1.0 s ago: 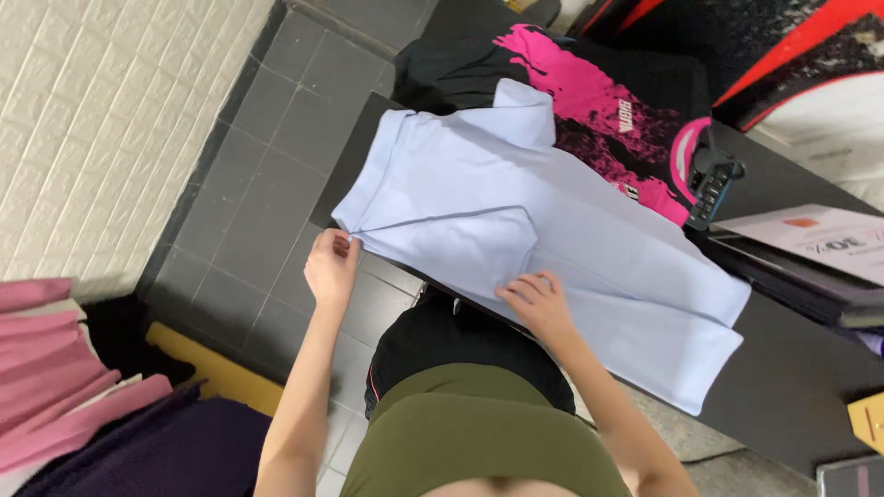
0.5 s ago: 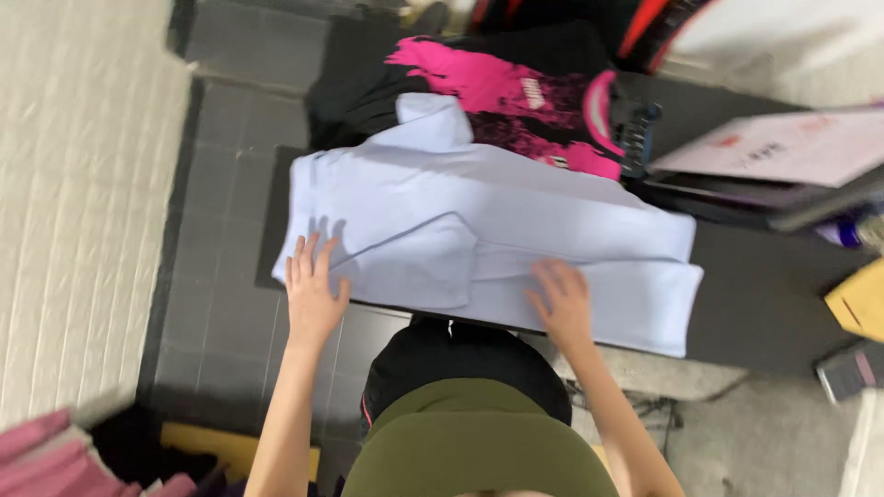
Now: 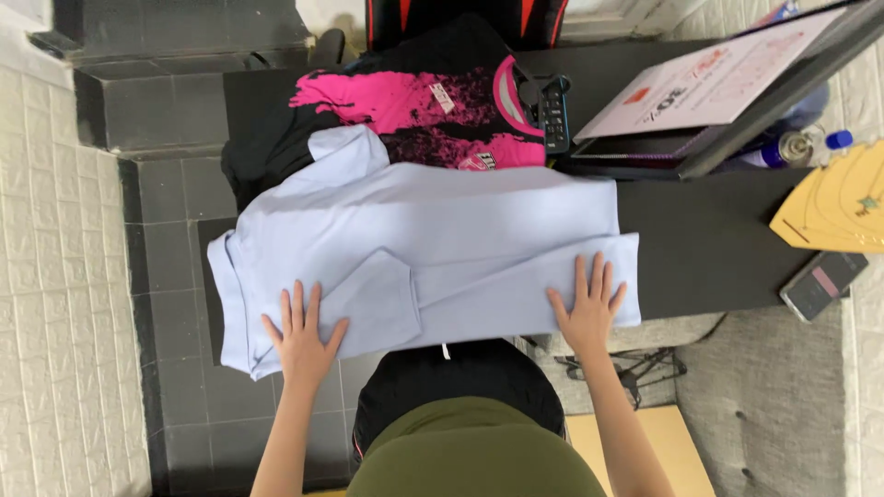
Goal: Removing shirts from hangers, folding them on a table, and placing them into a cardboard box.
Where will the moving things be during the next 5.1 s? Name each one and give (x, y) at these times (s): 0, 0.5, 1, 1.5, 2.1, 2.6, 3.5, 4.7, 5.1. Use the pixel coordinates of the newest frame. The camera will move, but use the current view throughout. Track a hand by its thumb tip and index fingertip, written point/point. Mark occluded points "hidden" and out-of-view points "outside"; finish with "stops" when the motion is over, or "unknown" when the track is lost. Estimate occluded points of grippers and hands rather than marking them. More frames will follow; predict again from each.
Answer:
light blue polo shirt: (425, 255) (420, 251) (428, 256) (429, 247) (427, 279) (420, 280) (431, 281) (437, 284) (431, 275)
left hand: (346, 320)/(318, 286) (395, 193)/(395, 173) (416, 186)/(406, 172) (307, 153)/(300, 138) (258, 280)/(254, 271) (289, 356)/(294, 333) (229, 222)/(226, 248) (237, 242)/(225, 246) (293, 346)/(275, 355)
right hand: (548, 290)/(578, 258) (477, 192)/(478, 178) (446, 187)/(450, 170) (556, 173)/(557, 157) (620, 234)/(613, 221) (618, 278)/(628, 251) (635, 201)/(634, 204) (640, 221)/(654, 209) (525, 281)/(525, 261)

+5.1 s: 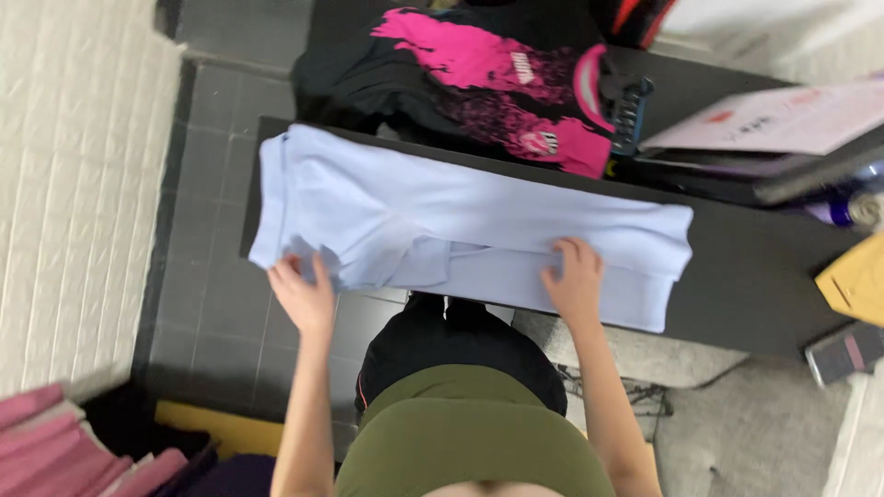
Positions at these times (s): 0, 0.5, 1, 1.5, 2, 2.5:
left hand: (317, 258)/(299, 261) (318, 278)/(314, 286) (322, 292)/(321, 296) (348, 234)/(330, 218) (349, 155)/(344, 137) (327, 149)/(316, 148)
right hand: (554, 267)/(561, 247) (650, 277)/(649, 274) (456, 282)/(460, 259) (405, 247)/(406, 224) (435, 221)/(458, 198) (459, 210)/(464, 200)

